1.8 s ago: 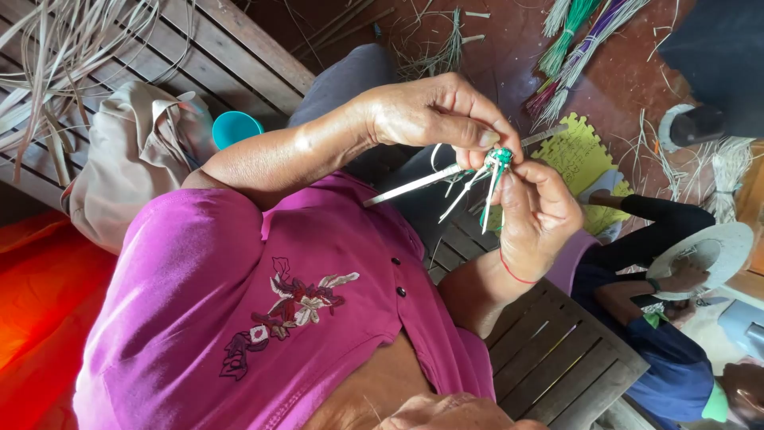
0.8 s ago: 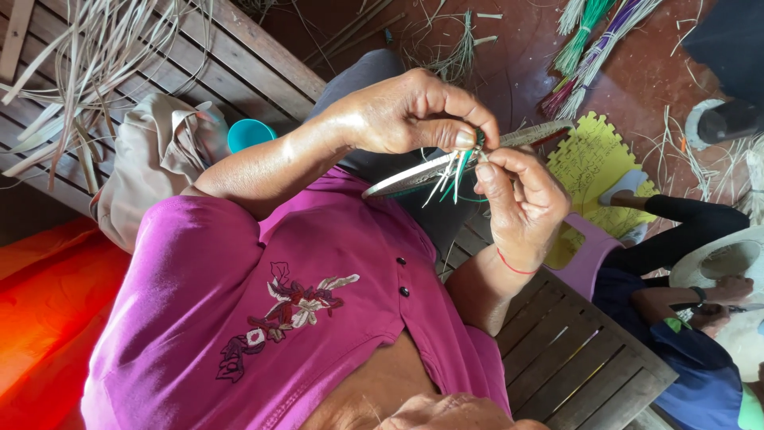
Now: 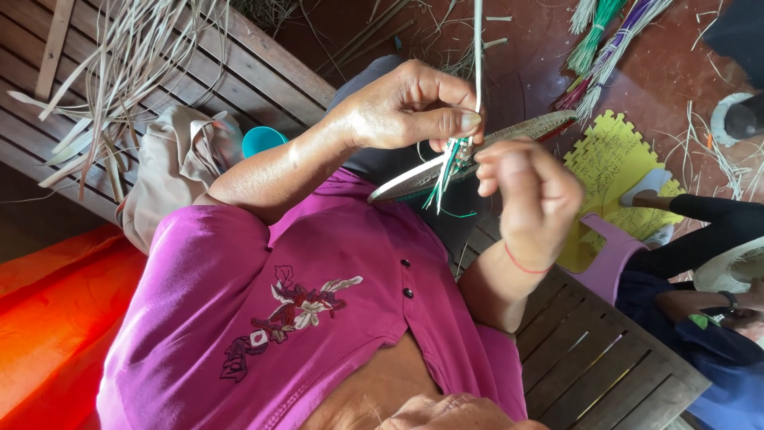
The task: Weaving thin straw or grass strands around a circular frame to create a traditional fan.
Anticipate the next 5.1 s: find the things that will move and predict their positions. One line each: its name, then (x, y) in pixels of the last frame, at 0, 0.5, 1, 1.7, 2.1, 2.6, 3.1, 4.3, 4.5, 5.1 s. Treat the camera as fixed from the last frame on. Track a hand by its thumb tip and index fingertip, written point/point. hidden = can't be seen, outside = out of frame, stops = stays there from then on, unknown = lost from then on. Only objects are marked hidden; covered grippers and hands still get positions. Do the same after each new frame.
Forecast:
round woven straw fan: (468, 156) (469, 155) (474, 156) (475, 157) (477, 156) (477, 156) (483, 159) (483, 163) (486, 166) (431, 72)
left hand: (476, 125)/(477, 140) (476, 126)/(482, 142) (478, 133)/(484, 143) (468, 131)/(479, 144) (468, 134)/(477, 144) (460, 161)/(487, 144) (470, 171)/(494, 152) (481, 180)/(504, 158) (482, 171)/(507, 158) (361, 21)/(365, 12)
right hand: (509, 154)/(482, 159) (451, 170)/(463, 166) (458, 174)/(462, 168) (450, 179)/(460, 177) (448, 176)/(453, 173) (482, 170)/(485, 166) (487, 176)/(497, 166) (505, 170)/(503, 169) (523, 160)/(522, 163) (570, 182)/(573, 176)

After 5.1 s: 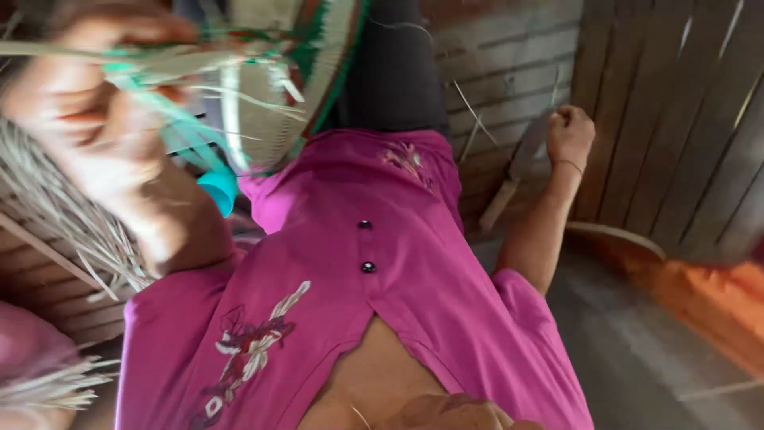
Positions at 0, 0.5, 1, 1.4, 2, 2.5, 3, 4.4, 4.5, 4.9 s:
round woven straw fan: (281, 78) (307, 65) (399, 82) (392, 71) (401, 76) (402, 76) (406, 82) (401, 75) (399, 75) (397, 50)
wooden-handled knife: (521, 165) (521, 165) (530, 242) (524, 130) (477, 128) (468, 144) (477, 132) (484, 134) (484, 132) (518, 127)
left hand: (153, 60)/(182, 40) (204, 30)/(215, 5) (408, 113)/(423, 79) (417, 137)/(428, 111) (419, 149)/(435, 126) (421, 143)/(437, 118) (420, 154)/(440, 132) (438, 160)/(462, 137) (444, 159)/(468, 137) (430, 122)/(453, 92)
right hand: (556, 115)/(559, 107) (519, 176)/(553, 173) (530, 247)/(570, 247) (498, 161)/(532, 137) (449, 154)/(478, 119) (512, 171)/(543, 137) (443, 166)/(473, 121) (469, 160)/(489, 128) (474, 160)/(493, 128) (510, 172)/(540, 141)

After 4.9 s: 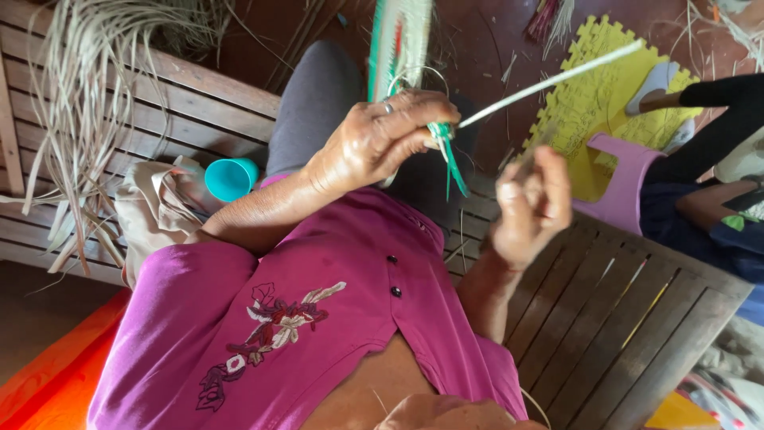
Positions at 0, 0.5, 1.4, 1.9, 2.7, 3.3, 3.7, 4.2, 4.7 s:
round woven straw fan: (401, 69) (425, 110) (412, 132) (384, 121) (362, 136) (354, 142) (394, 144) (395, 149) (387, 137)
wooden-handled knife: (528, 161) (488, 276) hidden hidden hidden hidden hidden hidden hidden
left hand: (434, 142)/(456, 112) (387, 83)/(426, 51) (410, 134)/(430, 117) (379, 135)/(397, 112) (338, 154)/(363, 137) (298, 175)/(324, 154) (346, 162)/(375, 144) (356, 168)/(386, 147) (344, 166)/(374, 148)
right hand: (509, 183)/(539, 154) (491, 257)/(514, 256) (494, 191)/(486, 179) (381, 149)/(389, 150) (358, 165)/(360, 161) (338, 181)/(333, 177) (382, 228)/(379, 220) (411, 318)/(399, 305) (354, 192)/(366, 174)

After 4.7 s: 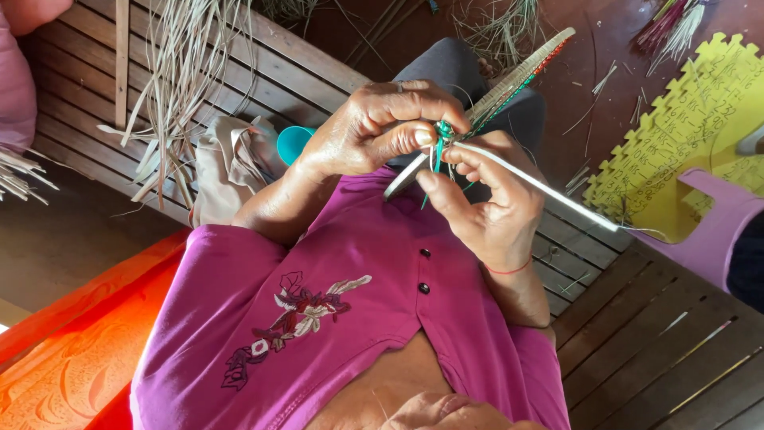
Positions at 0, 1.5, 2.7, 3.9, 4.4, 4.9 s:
round woven straw fan: (480, 113) (484, 109) (478, 101) (468, 98) (223, 38) (186, 51)
left hand: (428, 136)/(463, 124) (429, 137)/(439, 119) (421, 127)/(431, 115) (406, 100)/(406, 90) (15, 78)/(62, 126) (43, 117)/(50, 117)
right hand: (428, 170)/(445, 152) (455, 176)/(452, 161) (447, 146)/(445, 139) (436, 215)/(420, 201) (686, 92)/(679, 79) (585, 104)/(588, 101)

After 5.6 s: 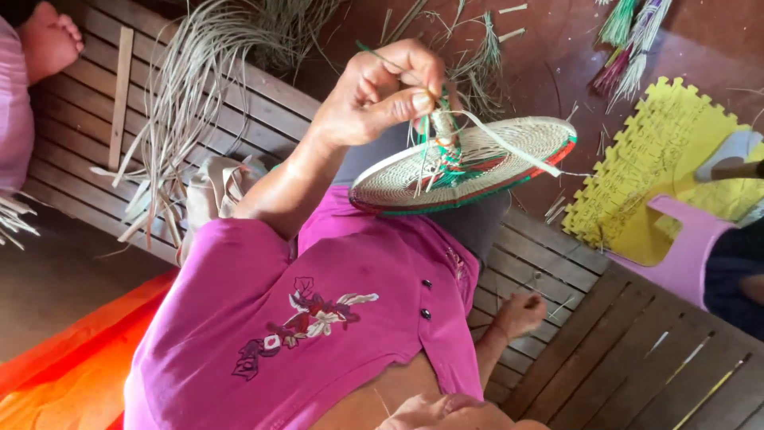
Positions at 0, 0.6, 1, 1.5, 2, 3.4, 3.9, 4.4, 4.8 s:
round woven straw fan: (463, 165) (474, 175) (466, 183) (444, 188) (438, 189) (479, 168) (473, 155) (465, 165) (463, 166)
left hand: (431, 103)/(434, 91) (471, 125)/(475, 123) (475, 130)/(480, 124) (481, 135)/(489, 138) (468, 135)/(501, 147) (540, 136)/(562, 139) (521, 126)/(546, 110) (531, 122)/(565, 89) (523, 116)/(565, 84)
right hand: (533, 295)/(529, 294) (507, 195)/(510, 189) (495, 158)/(512, 134) (500, 145)/(500, 139) (527, 176)/(538, 165) (580, 132)/(578, 126) (573, 101)/(566, 115) (593, 70)/(585, 80) (597, 72)/(586, 76)

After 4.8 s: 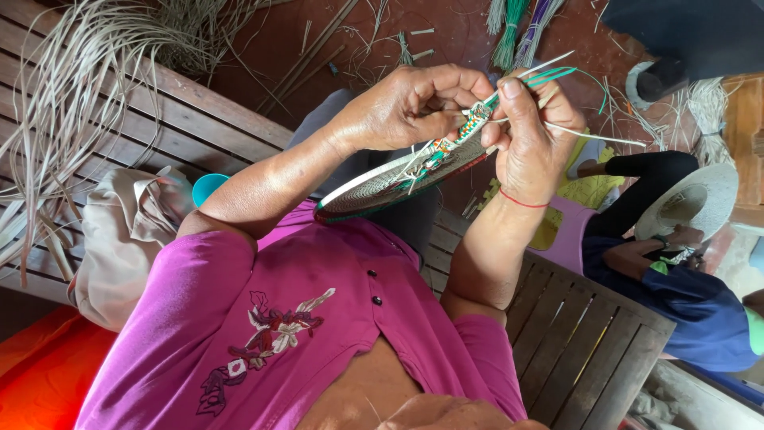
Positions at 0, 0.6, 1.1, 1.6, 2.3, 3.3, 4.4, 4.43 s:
round woven straw fan: (412, 171) (411, 176) (408, 175) (416, 174) (418, 180) (416, 192) (407, 185) (407, 186)
left hand: (458, 121)/(489, 93) (461, 128)/(495, 106) (452, 120)/(480, 100) (460, 115)/(471, 101) (466, 133)/(478, 112) (476, 169)/(479, 157) (441, 140)/(451, 139) (444, 141)/(453, 141)
right hand: (512, 81)/(503, 84) (518, 95)/(510, 102) (500, 85)/(493, 90) (484, 83)/(480, 104) (493, 105)/(485, 112) (498, 156)/(496, 165) (462, 181)/(463, 176) (467, 179)/(468, 174)

